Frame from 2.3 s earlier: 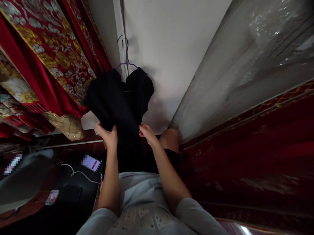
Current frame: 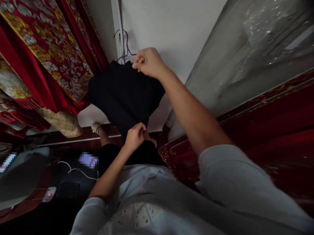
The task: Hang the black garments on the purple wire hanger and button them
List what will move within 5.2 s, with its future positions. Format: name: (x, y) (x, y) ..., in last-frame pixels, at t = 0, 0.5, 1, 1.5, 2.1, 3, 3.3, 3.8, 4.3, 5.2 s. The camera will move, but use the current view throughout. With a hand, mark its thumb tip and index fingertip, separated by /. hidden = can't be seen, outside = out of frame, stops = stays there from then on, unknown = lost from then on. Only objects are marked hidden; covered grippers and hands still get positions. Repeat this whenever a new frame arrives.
black short-sleeved garment: (129, 98) (126, 101) (125, 98) (134, 105) (134, 115) (135, 116) (140, 115) (138, 112) (144, 115) (139, 116)
purple wire hanger: (128, 55) (128, 55) (128, 55) (128, 55) (128, 55) (130, 65) (138, 61) (133, 60) (147, 57) (149, 52)
left hand: (140, 131)/(145, 131) (126, 70)/(128, 67) (101, 60)/(100, 64) (114, 98)/(115, 100) (127, 117)/(127, 117) (126, 111)/(130, 104) (118, 101)/(127, 103) (133, 118)/(138, 107) (112, 126)/(112, 127) (114, 115)/(114, 118)
right hand: (132, 67)/(134, 68) (126, 64)/(129, 65) (131, 95)/(131, 96) (133, 108)/(130, 105) (126, 92)/(126, 92) (127, 86)/(132, 91) (130, 86)/(137, 91) (127, 84)/(130, 91) (139, 84)/(145, 88) (140, 85)/(146, 88)

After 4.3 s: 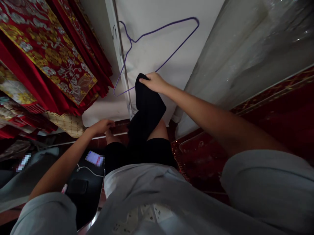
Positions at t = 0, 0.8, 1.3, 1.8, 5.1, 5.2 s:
black short-sleeved garment: (146, 112) (141, 113) (132, 111) (129, 113) (130, 92) (132, 93)
purple wire hanger: (143, 51) (146, 45) (142, 47) (136, 53) hidden hidden
left hand: (114, 125)/(115, 126) (116, 114)/(116, 117) (109, 92)/(108, 96) (111, 74)/(113, 70) (118, 103)/(117, 100) (118, 103)/(118, 102)
right hand: (139, 80)/(146, 84) (140, 81)/(146, 84) (134, 82)/(141, 86) (128, 85)/(132, 91) unknown

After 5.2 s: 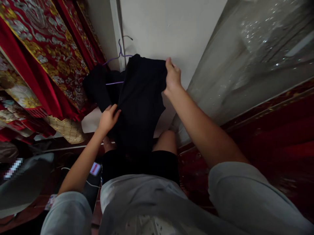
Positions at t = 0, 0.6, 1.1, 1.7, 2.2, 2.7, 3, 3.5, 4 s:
black short-sleeved garment: (133, 103) (137, 105) (130, 108) (128, 106) (133, 114) (126, 107) (131, 119) (130, 131) (134, 119)
purple wire hanger: hidden (126, 73) (126, 73) (126, 73) (126, 73) (126, 73) (126, 73) (126, 73) (134, 77)
left hand: (120, 111)/(120, 111) (136, 127)/(134, 124) (136, 131)/(138, 126) (130, 128)/(131, 128) (129, 88)/(126, 84) unknown

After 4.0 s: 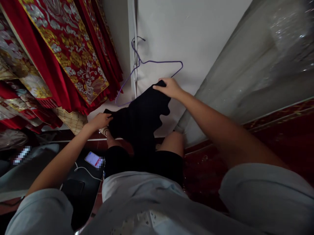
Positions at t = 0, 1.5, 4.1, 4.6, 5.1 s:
black short-sleeved garment: (141, 116) (143, 108) (127, 111) (144, 105) (144, 104)
purple wire hanger: (145, 72) (135, 64) (141, 70) stops
left hand: (113, 118)/(110, 122) (116, 77)/(112, 80) unknown

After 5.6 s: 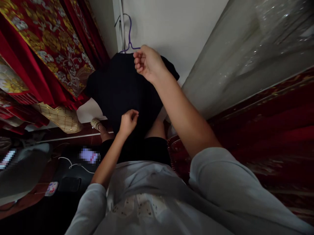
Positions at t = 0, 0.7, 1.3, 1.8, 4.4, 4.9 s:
black short-sleeved garment: (129, 93) (125, 94) (125, 117) (134, 107) (112, 116) (124, 106)
purple wire hanger: (130, 47) (130, 47) (130, 47) (130, 47) (100, 70) (112, 61)
left hand: (136, 113)/(138, 112) (81, 61)/(82, 68) (121, 90)/(121, 92) (125, 118)/(122, 119) (86, 48)/(87, 51) (115, 88)/(118, 70)
right hand: (135, 49)/(136, 53) (130, 102)/(130, 107) (118, 113)/(117, 103) (132, 77)/(133, 80) (142, 77)/(145, 78) unknown

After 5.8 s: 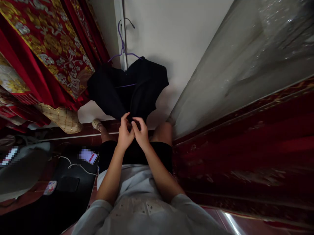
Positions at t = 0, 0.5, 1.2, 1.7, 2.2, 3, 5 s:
black short-sleeved garment: (130, 95) (131, 96) (129, 96) (129, 94) (133, 106) (134, 109) (133, 98)
purple wire hanger: (124, 56) (124, 56) (124, 56) (124, 56) (124, 56) (131, 64) (120, 50)
left hand: (134, 125)/(130, 113) (134, 125)/(128, 118) (131, 88)/(133, 80) (95, 42)/(100, 53) (111, 101)/(110, 105) (109, 114)/(103, 116) (97, 69)/(96, 68)
right hand: (132, 122)/(132, 118) (135, 124)/(135, 124) (137, 59)/(135, 62) (132, 94)/(128, 95) (130, 114)/(128, 112) (138, 78)/(143, 83) (192, 44)/(164, 56)

